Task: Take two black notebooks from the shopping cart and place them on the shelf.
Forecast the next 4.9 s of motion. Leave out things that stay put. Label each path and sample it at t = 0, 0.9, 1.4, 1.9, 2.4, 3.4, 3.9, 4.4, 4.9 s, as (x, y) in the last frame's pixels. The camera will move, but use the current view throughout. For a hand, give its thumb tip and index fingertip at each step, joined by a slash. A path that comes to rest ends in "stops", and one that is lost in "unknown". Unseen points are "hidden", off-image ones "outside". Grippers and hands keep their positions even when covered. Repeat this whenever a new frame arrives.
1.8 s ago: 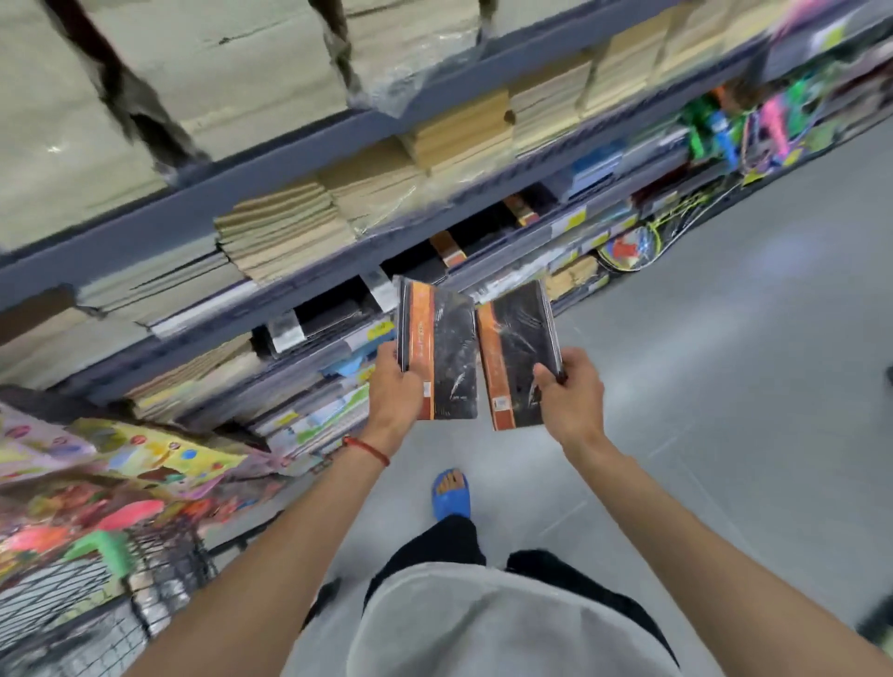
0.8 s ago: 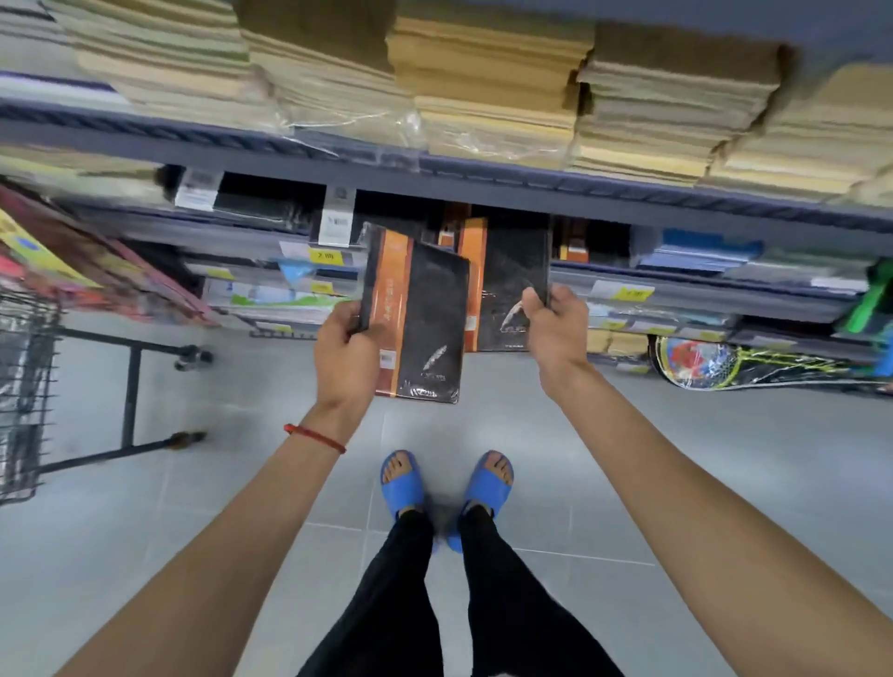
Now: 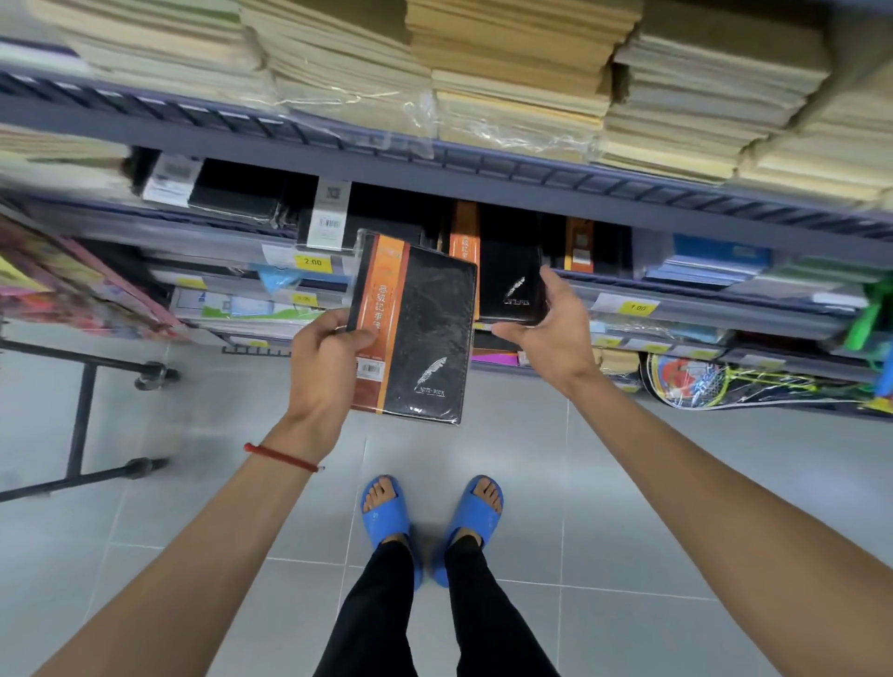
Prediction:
black notebook with orange band: (413, 328) (487, 276) (496, 278) (499, 262) (502, 247) (499, 241) stops
left hand: (371, 335)/(377, 317) (487, 306)/(438, 254) (496, 349)/(444, 259) (497, 333)/(453, 252) (488, 299)/(456, 236) (493, 283)/(460, 246) (469, 304)/(459, 241) (303, 461)/(296, 420) outside
right hand: (478, 326)/(535, 267) (543, 306)/(547, 260) (554, 303)/(545, 264) (534, 292)/(543, 255) (533, 262)/(552, 230) (526, 247)/(546, 228) (521, 300)/(533, 283) (336, 468)/(324, 446) outside

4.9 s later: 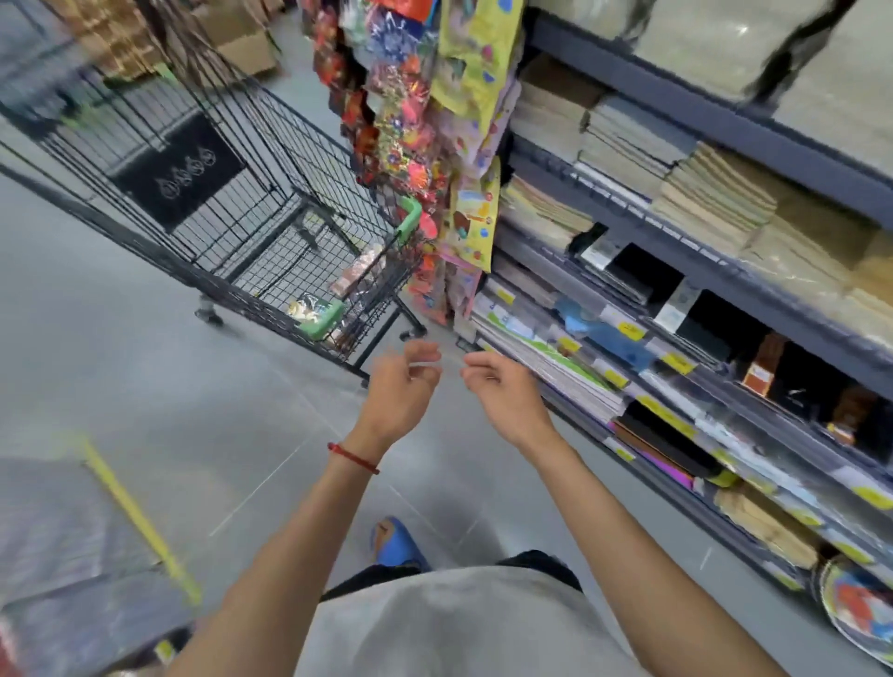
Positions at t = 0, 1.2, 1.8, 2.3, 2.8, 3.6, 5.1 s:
black notebook with orange band: (363, 268) (363, 268) (370, 266) (369, 269) (365, 261) (342, 242) (593, 482)
black notebook with orange band: hidden hidden hidden hidden (366, 273) (335, 247) (534, 401)
left hand: (429, 369)/(436, 351) (305, 253)/(313, 255) (347, 270)/(352, 270) (347, 265)/(351, 275) (355, 287)/(348, 279) (322, 254)/(320, 247) (513, 394)/(513, 393)
right hand: (470, 372)/(462, 361) (335, 258)/(340, 258) (352, 277)/(389, 287) (359, 280)/(379, 282) (357, 277)/(382, 273) (340, 253)/(371, 256) (580, 507)/(606, 502)

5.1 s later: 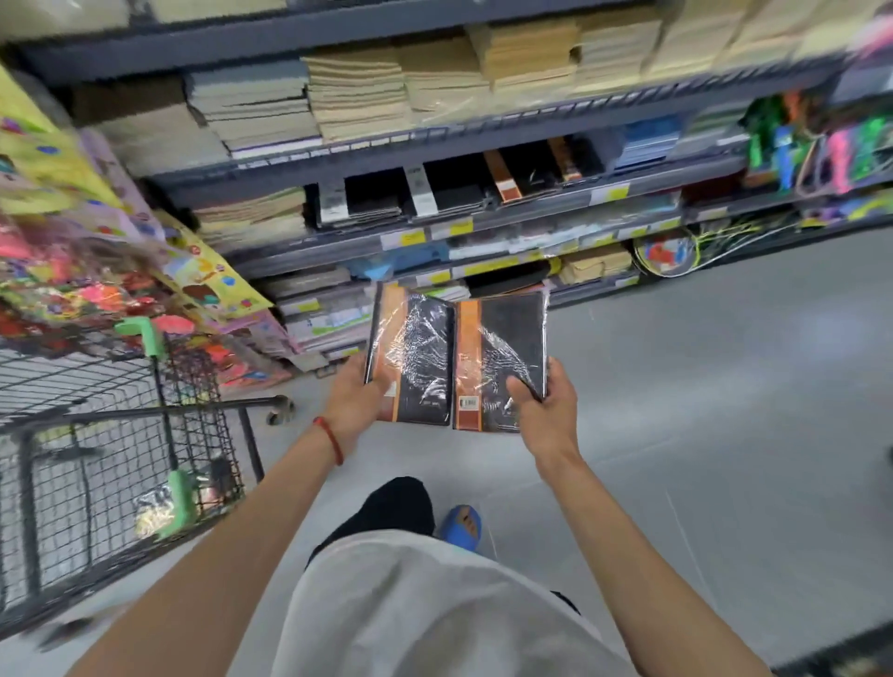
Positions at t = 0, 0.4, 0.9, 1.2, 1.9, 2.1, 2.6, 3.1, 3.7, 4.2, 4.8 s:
black notebook with orange band: (500, 360) (550, 275) (552, 202) (538, 192) (521, 187) (522, 187) hidden hidden hidden hidden hidden
black notebook with orange band: (410, 356) (471, 283) (510, 237) (515, 237) (507, 253) (527, 232) (529, 192) (529, 194) (531, 182) (527, 176) (523, 173)
left hand: (392, 368)/(392, 367) (455, 292)/(431, 291) (498, 258)/(497, 247) (509, 257)/(506, 252) (498, 276)/(497, 269) (510, 258)/(515, 245) (516, 206)/(500, 203) (551, 229)/(513, 197) (533, 216)/(492, 191) (527, 204)/(500, 178) (524, 197)/(504, 180)
right hand: (510, 384)/(519, 361) (564, 289)/(569, 273) (568, 205)/(565, 199) (552, 210)/(557, 182) (536, 215)/(547, 175) (535, 217)/(548, 180) (569, 221)/(556, 187) (570, 219)/(551, 188) (562, 213)/(553, 178) (549, 201)/(550, 171) (542, 194)/(548, 168)

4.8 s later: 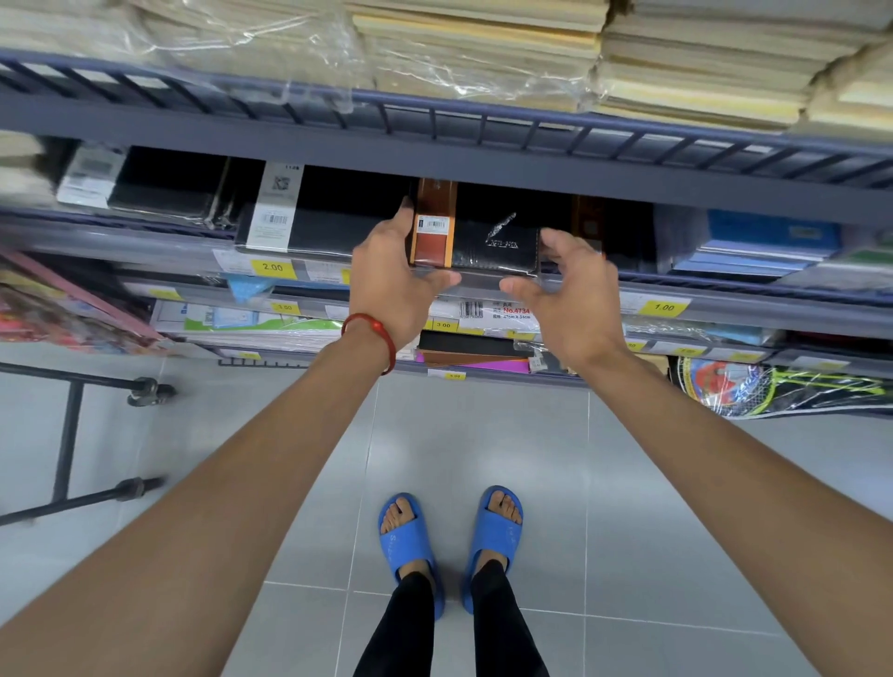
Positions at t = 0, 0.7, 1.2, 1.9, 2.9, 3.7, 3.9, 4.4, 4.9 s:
left hand: (462, 274)/(437, 229) (443, 280)/(403, 212) (287, 475)/(276, 420) outside outside outside outside outside outside
right hand: (501, 280)/(537, 230) (508, 298)/(537, 265) (373, 502)/(370, 458) outside outside outside outside outside outside

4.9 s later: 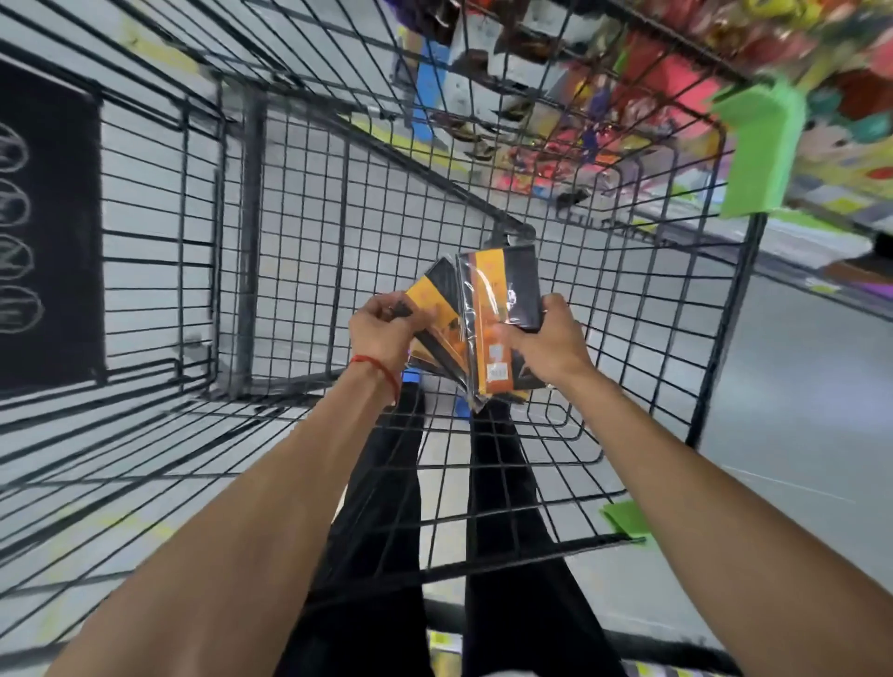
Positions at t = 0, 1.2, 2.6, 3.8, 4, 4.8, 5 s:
slim black notebook with yellow-orange band: (502, 320) outside outside outside outside outside outside
slim black notebook with yellow-orange band: (440, 324) outside outside outside outside outside outside
left hand: (439, 321)/(416, 304) outside outside outside outside outside outside
right hand: (490, 323)/(522, 310) outside outside outside outside outside outside

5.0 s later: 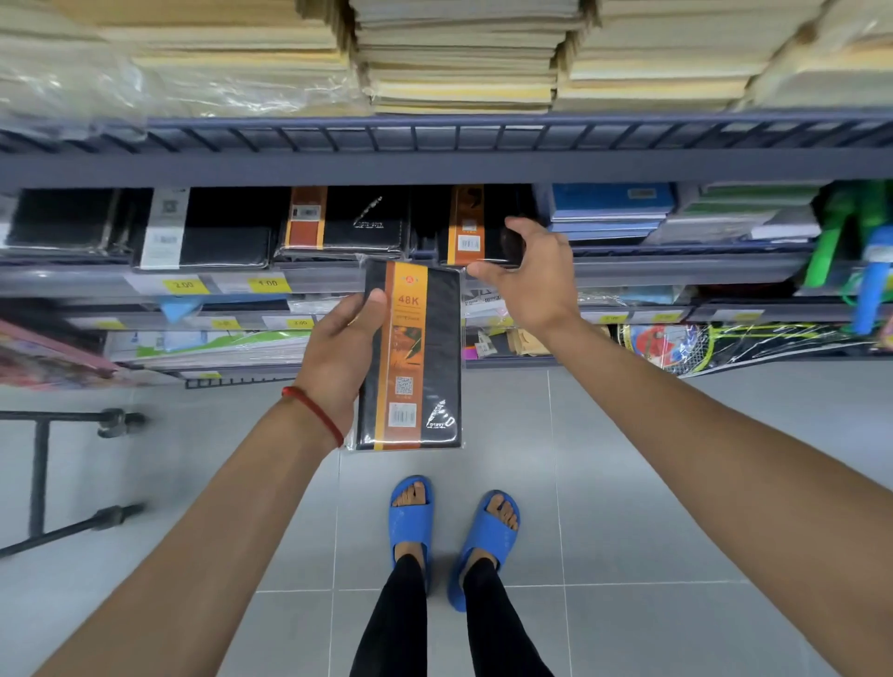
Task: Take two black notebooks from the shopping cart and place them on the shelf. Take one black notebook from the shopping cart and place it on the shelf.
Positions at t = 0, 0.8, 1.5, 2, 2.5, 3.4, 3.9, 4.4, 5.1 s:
slim black notebook with yellow-orange band: (409, 355) (490, 261) (494, 239) (491, 231) (488, 231) (486, 230) (486, 230) hidden hidden
left hand: (384, 293)/(408, 302) (476, 212)/(450, 214) (480, 277)/(457, 240) (477, 261)/(462, 227) (473, 257)/(460, 241) (392, 406)/(389, 370) outside outside outside
right hand: (470, 263)/(512, 216) (546, 261)/(532, 234) (497, 298)/(522, 230) (499, 278)/(517, 216) (499, 270)/(512, 219) (445, 421)/(437, 379) outside outside outside

